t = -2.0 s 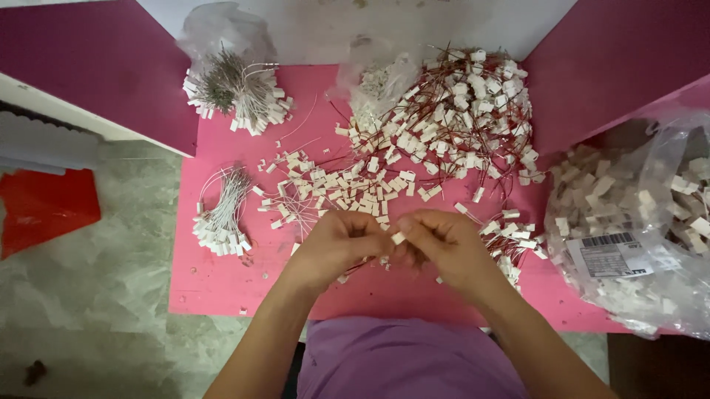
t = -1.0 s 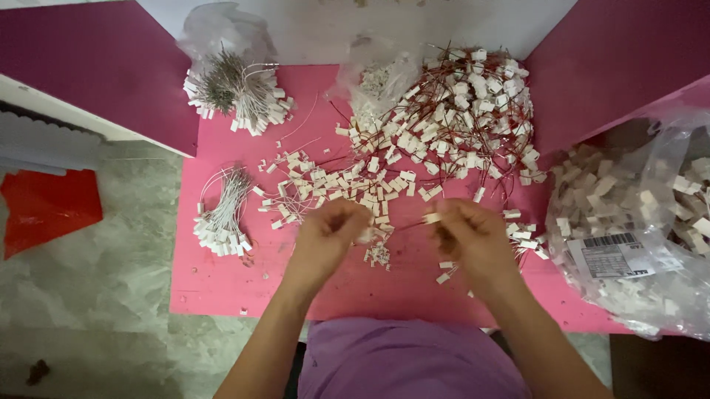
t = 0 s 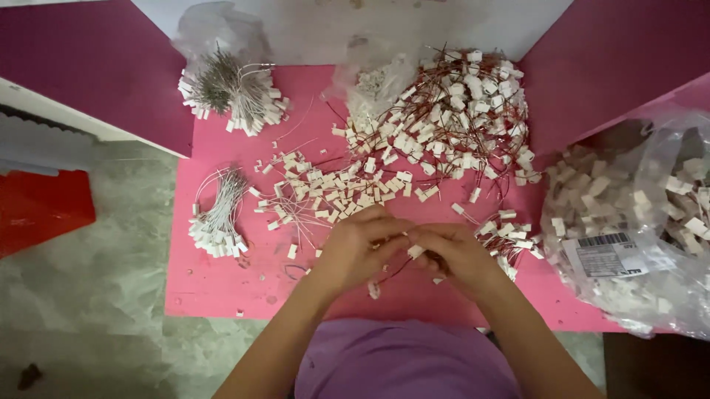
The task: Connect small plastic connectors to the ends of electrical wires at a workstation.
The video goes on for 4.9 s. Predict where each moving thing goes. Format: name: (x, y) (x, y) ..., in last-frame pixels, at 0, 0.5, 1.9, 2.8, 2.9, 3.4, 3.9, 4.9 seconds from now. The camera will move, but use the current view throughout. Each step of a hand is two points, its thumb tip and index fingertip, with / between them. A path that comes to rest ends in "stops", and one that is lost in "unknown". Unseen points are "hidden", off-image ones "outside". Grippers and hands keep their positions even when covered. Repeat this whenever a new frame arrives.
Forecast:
red wire with white connectors: (408, 259) (409, 261) (396, 244) (416, 257) (418, 256) (365, 278) (359, 277) (383, 284)
white wire with white connector: hidden hidden hidden hidden (281, 204) (300, 219) (321, 234) (342, 238)
left hand: (406, 241)/(414, 226) (402, 241)/(408, 222) (391, 256)/(391, 238) (273, 195)/(285, 190) (264, 201)/(278, 189) (297, 213)/(303, 213) (302, 220)/(308, 218) (338, 195)/(345, 192)
right hand: (418, 233)/(409, 247) (420, 234)/(409, 242) (404, 233)/(405, 243) (423, 225)/(420, 239) (424, 223)/(426, 239) (353, 242)/(354, 256) (343, 247)/(336, 260) (366, 253)/(353, 244)

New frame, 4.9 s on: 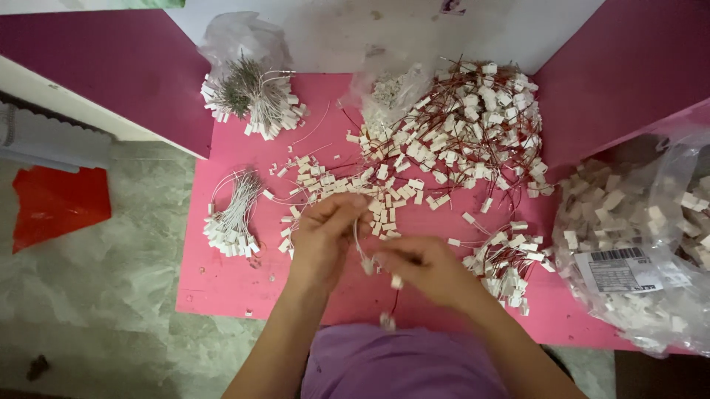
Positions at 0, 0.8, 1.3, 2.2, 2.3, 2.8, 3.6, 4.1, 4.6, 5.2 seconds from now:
red wire with white connectors: (396, 292) (429, 267) (433, 269) (429, 251) (429, 251) (420, 249) (411, 243) (415, 245) (423, 239) (418, 238)
white wire with white connector: (358, 244) (404, 238) (404, 249) (416, 259) (416, 258) (412, 253) (403, 246) (407, 250) (406, 244) (407, 242)
left hand: (357, 202)/(363, 199) (390, 231)/(401, 232) (401, 251)/(413, 252) (404, 271)/(402, 283) (405, 269)/(397, 280) (408, 262)/(406, 273) (394, 245)/(400, 259) (402, 246)/(404, 250) (409, 246)/(411, 234) (406, 245)/(404, 238)
right hand: (381, 260)/(368, 251) (433, 228)/(427, 216) (434, 231)/(427, 231) (444, 214)/(434, 233) (446, 213)/(434, 233) (426, 228)/(418, 232) (425, 229)/(410, 229) (430, 230)/(414, 240) (439, 224)/(421, 234) (431, 228)/(418, 229)

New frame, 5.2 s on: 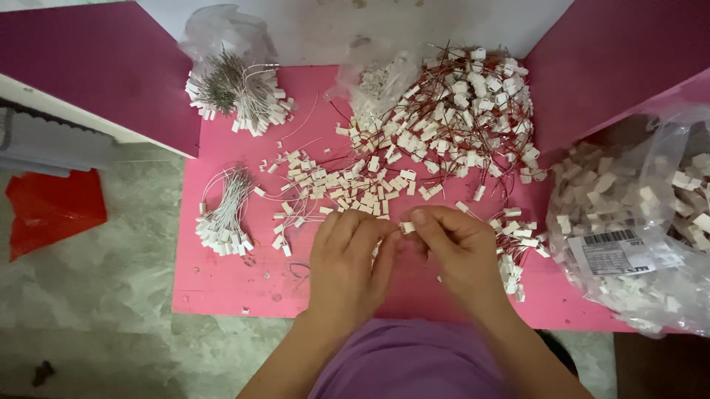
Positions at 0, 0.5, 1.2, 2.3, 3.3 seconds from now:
red wire with white connectors: (406, 228) (410, 227) (407, 233) (406, 246) (405, 257)
white wire with white connector: (395, 233) (398, 233) (395, 239) (378, 273) (384, 275)
right hand: (420, 217)/(407, 219) (425, 213)/(409, 222) (415, 219)/(404, 225) (412, 227)/(406, 242) (409, 237)/(400, 246)

